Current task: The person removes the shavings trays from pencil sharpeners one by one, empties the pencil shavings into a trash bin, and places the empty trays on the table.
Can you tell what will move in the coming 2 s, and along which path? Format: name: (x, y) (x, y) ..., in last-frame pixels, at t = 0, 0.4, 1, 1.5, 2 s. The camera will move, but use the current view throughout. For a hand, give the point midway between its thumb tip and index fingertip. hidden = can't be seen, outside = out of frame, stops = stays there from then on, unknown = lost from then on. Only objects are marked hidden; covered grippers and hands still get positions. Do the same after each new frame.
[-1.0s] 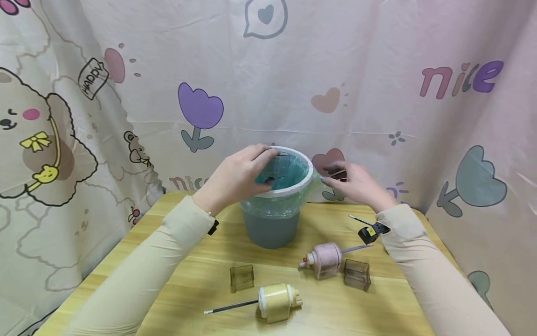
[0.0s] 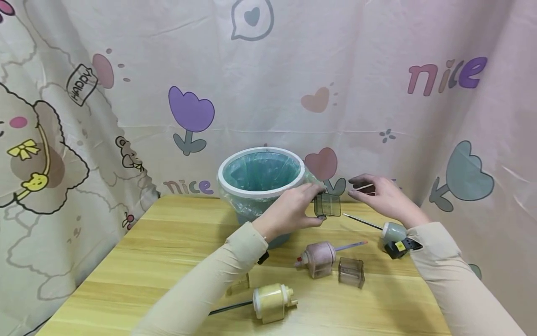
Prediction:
translucent olive-gray shavings tray: (327, 204) (327, 214) (325, 225) (322, 232) hidden
dark translucent shavings tray: (363, 188) (371, 195) (374, 205) (374, 209) hidden
left hand: (320, 206) (321, 214) (316, 228) (312, 235) unknown
right hand: (346, 187) (352, 195) (356, 207) (356, 211) unknown

